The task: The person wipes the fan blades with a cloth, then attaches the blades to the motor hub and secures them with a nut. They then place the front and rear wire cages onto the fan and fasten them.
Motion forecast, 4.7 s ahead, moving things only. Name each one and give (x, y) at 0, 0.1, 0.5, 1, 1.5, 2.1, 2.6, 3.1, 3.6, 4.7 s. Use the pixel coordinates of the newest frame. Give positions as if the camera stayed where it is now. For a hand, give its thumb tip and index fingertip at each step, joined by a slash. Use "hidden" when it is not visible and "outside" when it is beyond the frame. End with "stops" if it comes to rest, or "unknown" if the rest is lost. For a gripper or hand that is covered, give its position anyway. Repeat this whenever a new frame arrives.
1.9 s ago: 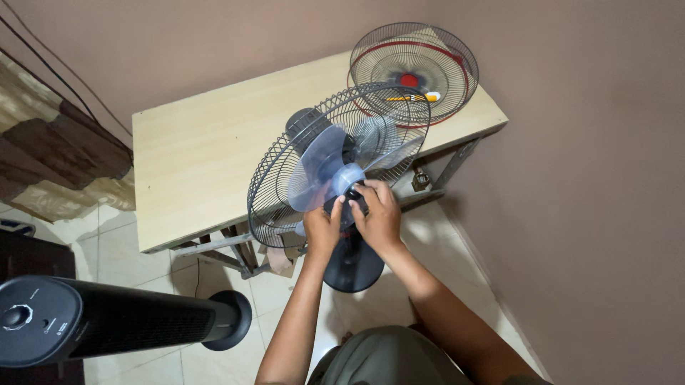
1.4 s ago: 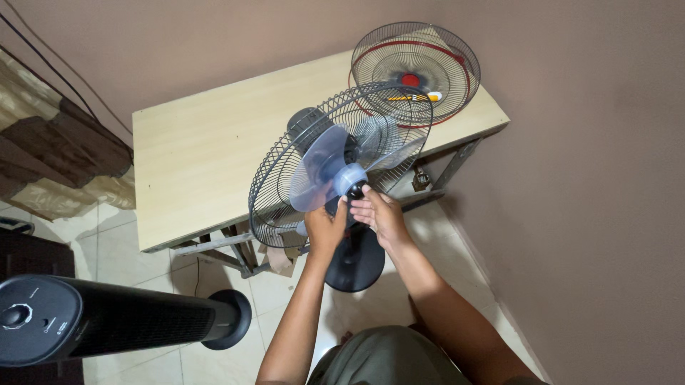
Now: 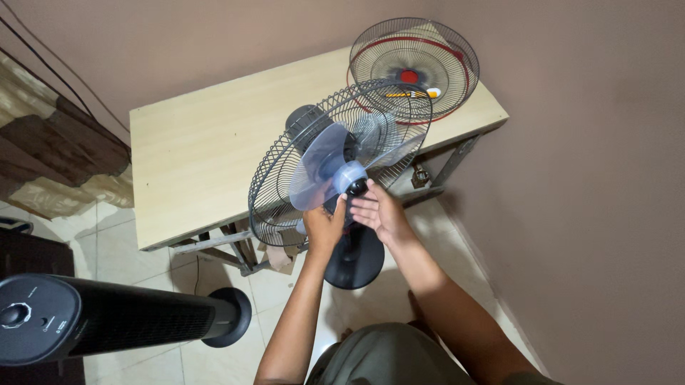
right hand: (372, 184)/(362, 194) (367, 185)/(358, 193) (358, 192)/(374, 177) (350, 198)/(364, 181) (372, 183)/(357, 198) (364, 188)/(374, 182) (351, 200)/(362, 184) (368, 186)/(355, 199) (358, 193)/(372, 180) (353, 193)/(356, 193)

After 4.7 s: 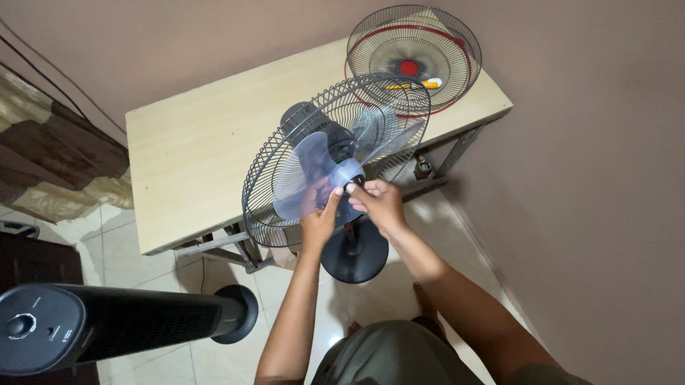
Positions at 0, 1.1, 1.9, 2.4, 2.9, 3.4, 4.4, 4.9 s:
black blade nut: (355, 183) (351, 187) (342, 192) stops
translucent blue fan blades: (345, 173) (341, 178) (336, 191) (330, 192) (345, 170) stops
yellow screwdriver: (416, 86) (416, 86) (416, 86) (416, 86) (416, 86) (416, 86) (404, 67) (383, 114)
left hand: (339, 192)/(329, 181) (335, 195)/(327, 181) (317, 224)/(308, 222) (309, 235)/(274, 243) (398, 178)/(372, 160) (399, 196)/(380, 179) (393, 207)/(371, 191) (396, 211)/(369, 198)
right hand: (353, 188)/(356, 188) (346, 196)/(359, 181) (376, 169)/(405, 121) (393, 190)/(408, 153) (439, 179)/(446, 159) (436, 97)/(438, 81) (408, 98)/(408, 87) (382, 144)/(382, 137)

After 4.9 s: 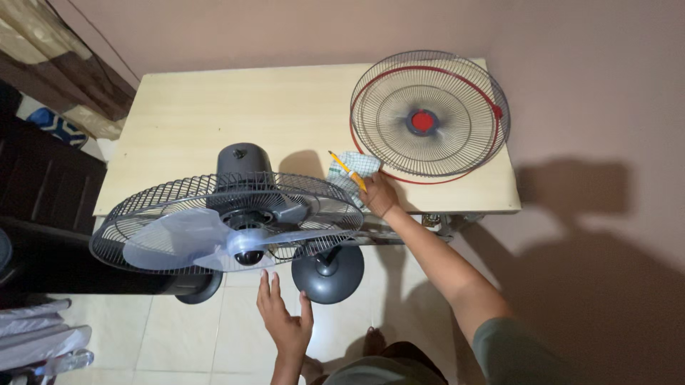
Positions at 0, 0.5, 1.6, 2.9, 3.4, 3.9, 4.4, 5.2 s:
wire fan cage with red center cap: (423, 121) (423, 121) (423, 123) (426, 128) (430, 124) (452, 94) (467, 170) (479, 275)
red plastic rim ring: (424, 125) (424, 125) (421, 122) (428, 123) (436, 130) (452, 142) (466, 193) (486, 228)
left hand: (302, 293)/(274, 273) (327, 299)/(308, 281) (352, 298)/(335, 273) (384, 288)/(371, 259) (393, 284)/(382, 252) (392, 186)/(413, 188) (397, 178)/(393, 175) (342, 255)/(352, 240)
right hand: (361, 192)/(365, 183) (448, 172)/(458, 191) (466, 158)/(458, 162) (468, 159)/(460, 153) (474, 181)/(471, 166) (506, 190)/(492, 162) (527, 278)/(513, 245) (536, 378)/(530, 331)

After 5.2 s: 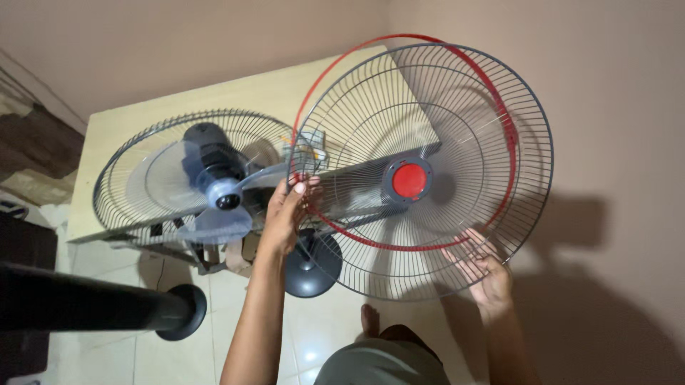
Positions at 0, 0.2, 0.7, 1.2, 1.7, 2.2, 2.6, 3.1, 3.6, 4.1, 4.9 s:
wire fan cage with red center cap: (409, 180) (388, 202) (336, 234) (298, 246) (287, 264) (238, 308) (216, 346) (219, 371) outside (244, 381) (254, 307)
red plastic rim ring: (404, 142) (388, 159) (349, 210) (308, 225) (294, 248) (274, 314) (204, 340) outside outside (221, 374) (239, 275)
left hand: (299, 185)/(307, 178) (272, 215)/(272, 223) (205, 294)/(215, 288) (175, 327)/(189, 321) (160, 325)/(166, 308) (253, 356)/(168, 371) (294, 325)/(261, 307) (238, 342)/(235, 329) outside outside (100, 312)/(114, 316)
right hand: (481, 261)/(469, 231) (467, 280)/(455, 246) (436, 283)/(433, 255) (417, 259)/(414, 239) (410, 252)/(405, 232) (341, 272)/(330, 252) (300, 313)/(290, 281) outside/(250, 340) outside/(215, 371) (267, 334)/(277, 321) (340, 208)/(342, 213)

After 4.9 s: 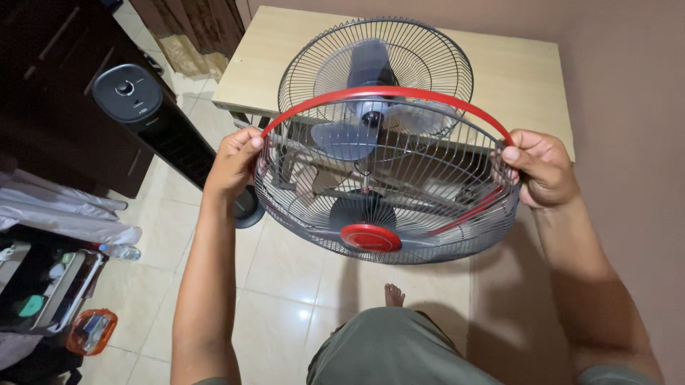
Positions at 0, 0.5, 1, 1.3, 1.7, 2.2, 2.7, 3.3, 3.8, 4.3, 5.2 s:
wire fan cage with red center cap: (380, 198) (387, 214) (382, 209) (380, 203) (382, 205) (377, 208) (379, 218) (382, 220) (383, 219) (379, 226) (388, 253)
red plastic rim ring: (383, 166) (391, 182) (389, 175) (390, 173) (391, 175) (385, 179) (383, 183) (384, 194) (386, 196) (381, 201) (388, 231)
left hand: (259, 138)/(263, 148) (280, 143)/(279, 159) (283, 131)/(288, 147) (284, 128)/(276, 152) (264, 142)/(260, 163) (242, 148)/(253, 159) (252, 154)/(263, 166) (255, 154)/(264, 167) (256, 159)/(267, 167) (246, 168)/(262, 173) (361, 236)/(353, 219)
right hand: (510, 150)/(505, 157) (525, 174)/(513, 182) (523, 171)/(510, 175) (516, 181)/(505, 179) (528, 181)/(518, 165) (539, 200)/(532, 184) (519, 208)/(508, 186) (525, 222)/(508, 210) (537, 220)/(509, 217) (510, 239)/(507, 240) (455, 241)/(466, 241)

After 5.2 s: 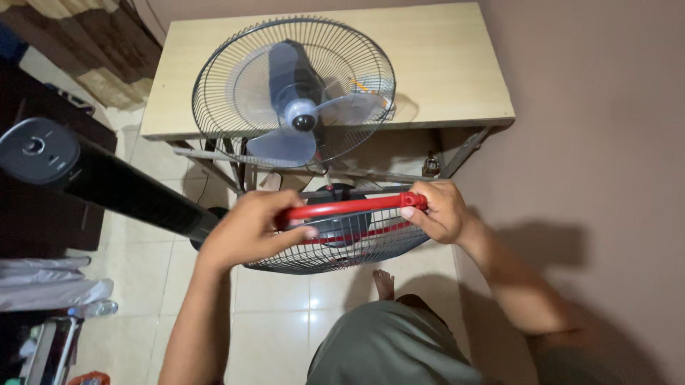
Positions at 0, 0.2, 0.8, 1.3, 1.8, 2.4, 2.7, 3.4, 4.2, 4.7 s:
wire fan cage with red center cap: (342, 241) (340, 247) (342, 260) (330, 274) (334, 236) (313, 206) (305, 213) (284, 219) (286, 224) (290, 230)
red plastic rim ring: (337, 219) (338, 228) (331, 241) (325, 250) (329, 217) (298, 190) (290, 198) (279, 197) (276, 205) (279, 209)
yellow screwdriver: (369, 92) (369, 92) (369, 92) (369, 92) (369, 92) (367, 94) (427, 65) (369, 88) (346, 117) (346, 122)
left hand: (308, 232)/(297, 217) (335, 234)/(321, 232) (332, 238)/(319, 248) (343, 235)/(330, 251) (352, 194)/(345, 206) (340, 169)/(331, 183) (338, 173)/(328, 182) (343, 171)/(329, 177) (344, 176)/(334, 177) (346, 173)/(336, 176)
right hand: (405, 210)/(416, 206) (404, 213)/(416, 208) (402, 214)/(411, 206) (421, 173)/(397, 174) (411, 111)/(414, 106) (371, 113)/(371, 112) (435, 83)/(450, 74) (376, 132)/(356, 94) (362, 154)/(328, 130) (363, 151)/(328, 138)

